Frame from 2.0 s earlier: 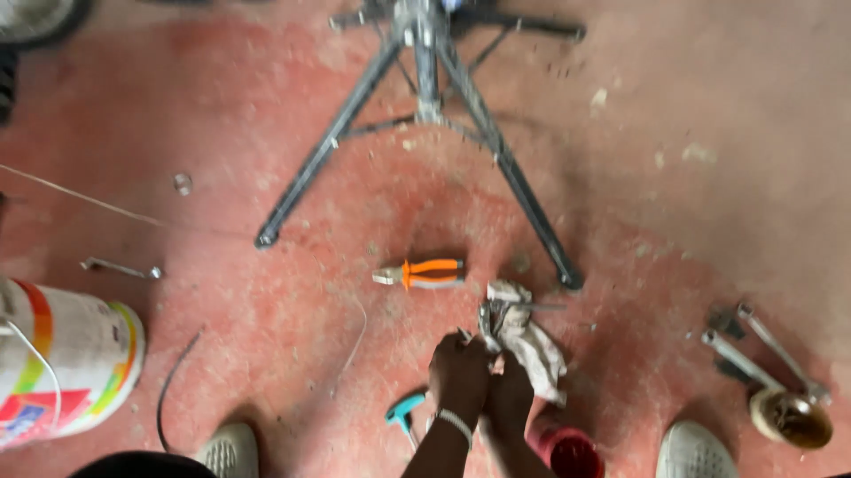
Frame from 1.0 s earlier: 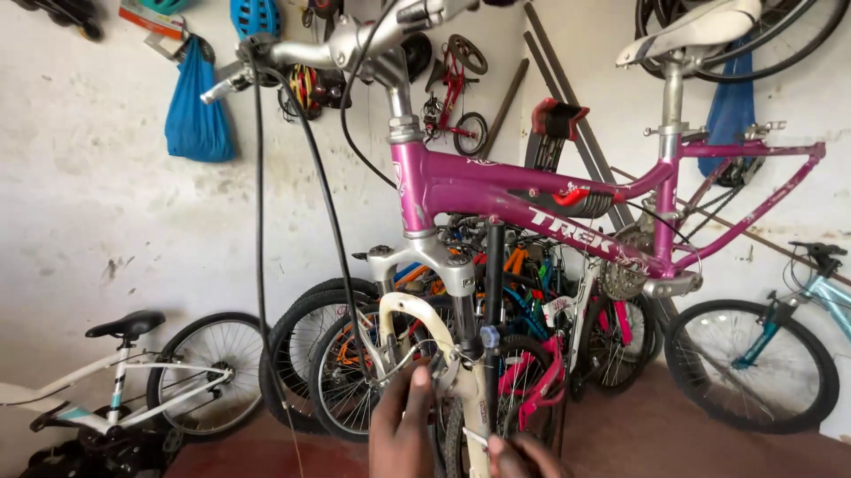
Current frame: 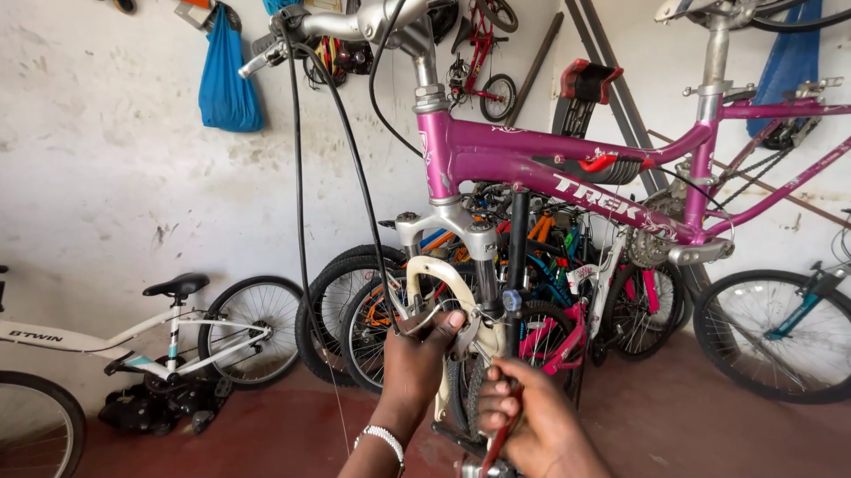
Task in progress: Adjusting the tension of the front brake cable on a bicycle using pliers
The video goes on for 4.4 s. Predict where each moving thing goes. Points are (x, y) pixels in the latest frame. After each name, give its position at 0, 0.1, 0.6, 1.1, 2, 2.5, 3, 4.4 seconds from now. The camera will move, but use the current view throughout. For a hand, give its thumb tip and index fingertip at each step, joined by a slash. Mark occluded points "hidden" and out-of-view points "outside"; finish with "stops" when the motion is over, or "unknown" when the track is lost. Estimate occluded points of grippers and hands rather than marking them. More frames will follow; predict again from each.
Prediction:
red folding hex key tool: (495, 449) (502, 442) hidden hidden hidden hidden hidden (540, 457)
left hand: (461, 315)/(461, 332) (461, 318)/(461, 338) (448, 315)/(450, 342) (449, 320)/(439, 339) (432, 294)/(456, 325) (462, 300)/(456, 339) (464, 301)/(443, 345) (441, 327)/(446, 327)
right hand: (493, 359)/(496, 373) (496, 360)/(499, 364) (473, 352)/(475, 349) (468, 365)/(482, 371) (471, 354)/(485, 361) (483, 342)/(486, 362) (478, 352)/(485, 354) (465, 342)/(474, 376)

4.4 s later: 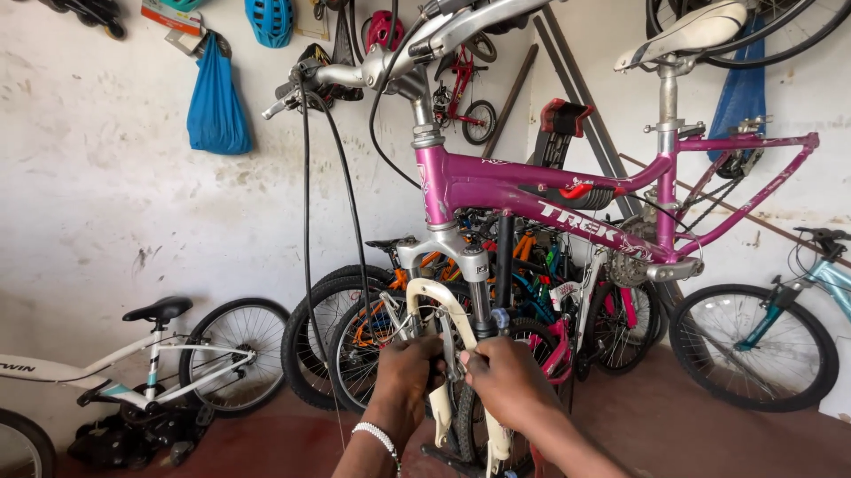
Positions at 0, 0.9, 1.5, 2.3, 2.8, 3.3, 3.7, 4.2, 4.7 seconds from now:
red folding hex key tool: (536, 458) (524, 459) (508, 456) (544, 407) (567, 376) (531, 473) (537, 474) (543, 475) (548, 476)
left hand: (440, 343)/(444, 342) (445, 343)/(441, 351) (447, 349)/(452, 341) (440, 344)/(436, 347) (439, 346)/(434, 349) (441, 342)/(444, 349) (413, 318)/(389, 322) (429, 338)/(408, 343) (412, 344)/(404, 331)
right hand: (463, 355)/(473, 386) (468, 359)/(468, 379) (475, 370)/(472, 378) (470, 369)/(477, 372) (472, 375)/(471, 375) (458, 363)/(469, 387) (482, 378)/(480, 396) (477, 377)/(498, 360) (473, 365)/(492, 365)

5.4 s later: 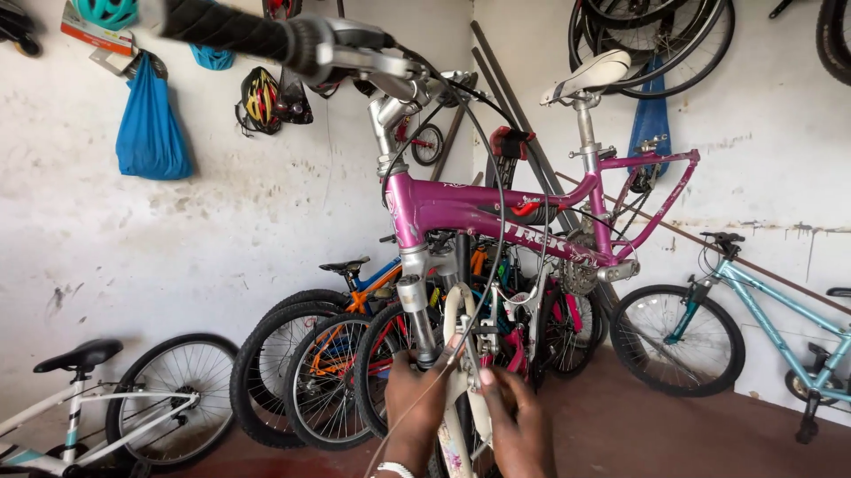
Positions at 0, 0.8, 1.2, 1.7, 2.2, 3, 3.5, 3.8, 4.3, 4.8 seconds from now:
red folding hex key tool: (513, 455) (489, 433) (497, 381) outside (436, 469) (439, 463) outside outside (533, 453) (548, 452)
left hand: (458, 337)/(435, 362) (472, 320)/(468, 333) (474, 316)/(474, 330) (482, 317)/(472, 348) (486, 320)/(467, 366) (477, 337)/(477, 364) (484, 325)/(467, 347) (442, 322)/(461, 337) (452, 322)/(455, 333) (463, 336)/(456, 340)
right hand: (486, 375)/(482, 371) (490, 389)/(495, 369) (481, 377)/(495, 370) (489, 389)/(467, 383) (474, 371)/(474, 363) (484, 363)/(465, 370) (477, 377)/(476, 393) (484, 351)/(463, 385) (465, 375)/(464, 384) (432, 384)/(465, 391)

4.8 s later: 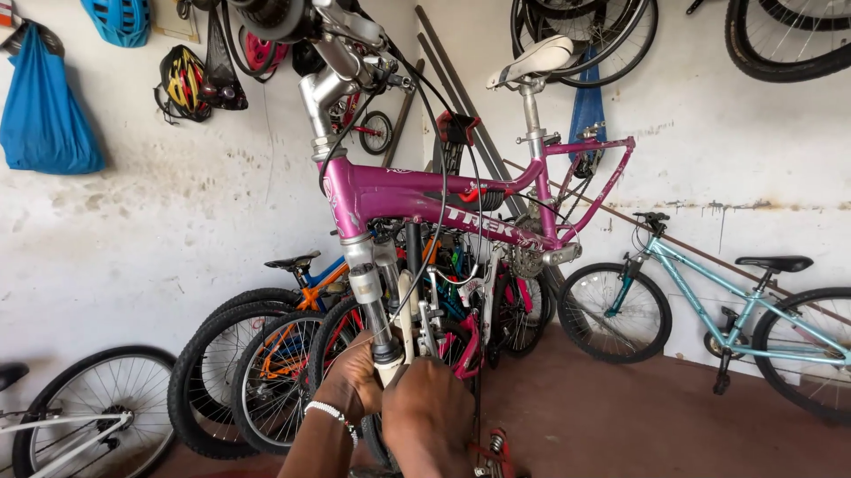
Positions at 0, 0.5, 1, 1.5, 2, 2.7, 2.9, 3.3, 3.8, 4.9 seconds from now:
red folding hex key tool: (496, 451) (499, 452) (529, 414) (396, 463) (385, 449) (536, 385) (501, 360) (523, 350) (511, 352) (509, 365)
front brake cable with black housing: (443, 206) (443, 206) (443, 206) (443, 206) (443, 206) (447, 197) (460, 200) (458, 196) (453, 202) (436, 206)
left hand: (408, 334)/(400, 340) (409, 340)/(409, 339) (408, 337)/(398, 346) (405, 342)/(416, 351) (404, 335)/(421, 353) (370, 371)/(362, 386) (418, 346)/(404, 341) (421, 307)/(416, 313) (420, 309)/(421, 312) (418, 312)/(414, 296)
right hand: (372, 391)/(409, 395) (416, 381)/(411, 392) (423, 374)/(418, 395) (417, 355)/(416, 370) (416, 350)/(421, 370) (478, 297)/(474, 287) (457, 279)/(458, 270) (455, 266)/(448, 268) (441, 260)/(438, 272) (400, 278)/(421, 291)

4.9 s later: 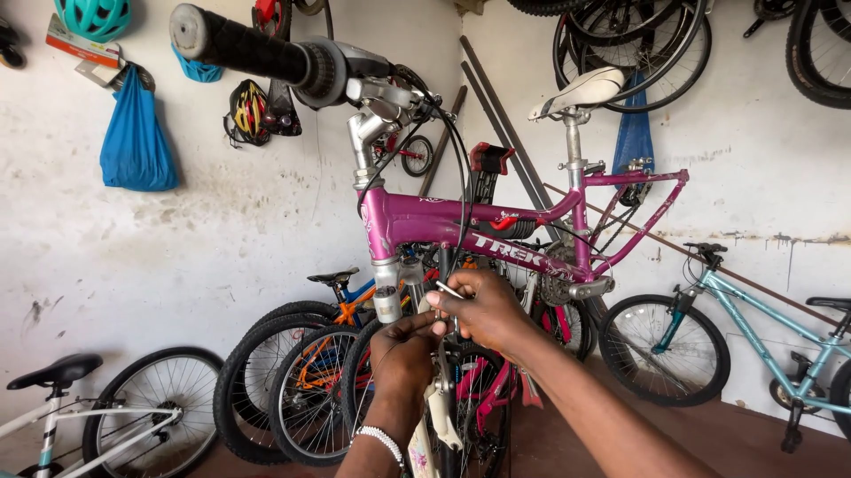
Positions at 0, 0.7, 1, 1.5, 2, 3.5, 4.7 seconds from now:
red folding hex key tool: (527, 382) (513, 412) (511, 429) (511, 460) outside (462, 331) hidden
front brake cable with black housing: (465, 232) (472, 236) (478, 225) (459, 236) (459, 236) (397, 231) (367, 147)
left hand: (445, 328)/(442, 313) (426, 323)/(434, 328) (384, 331)/(405, 334) (358, 390)/(373, 392) (374, 434)/(378, 445) (316, 208)/(338, 244) (223, 77)/(273, 103)
right hand: (430, 295)/(448, 308) (464, 303)/(461, 323) (443, 351)/(444, 326) (425, 369)/(438, 344) (428, 459)/(430, 464) (481, 264)/(439, 303) (334, 179)/(325, 208)

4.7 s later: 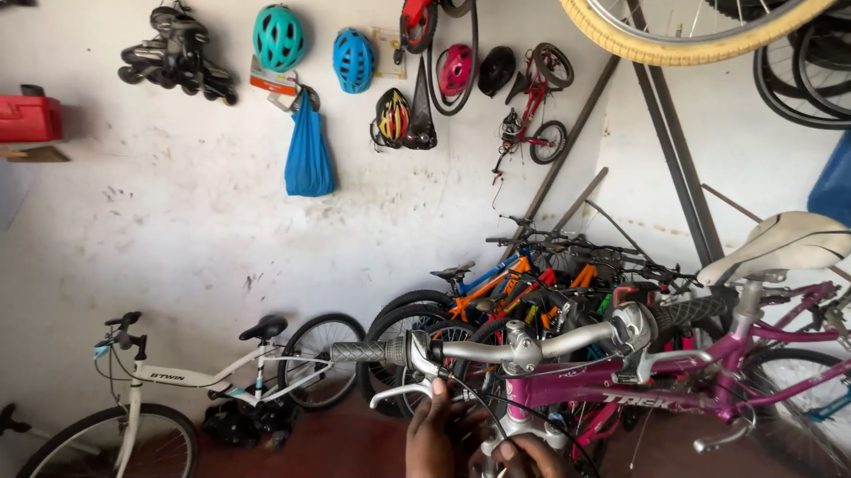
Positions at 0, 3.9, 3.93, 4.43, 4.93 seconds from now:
front brake cable with black housing: (532, 413) (545, 463) stops
right hand: (505, 451)/(495, 463) outside outside unknown

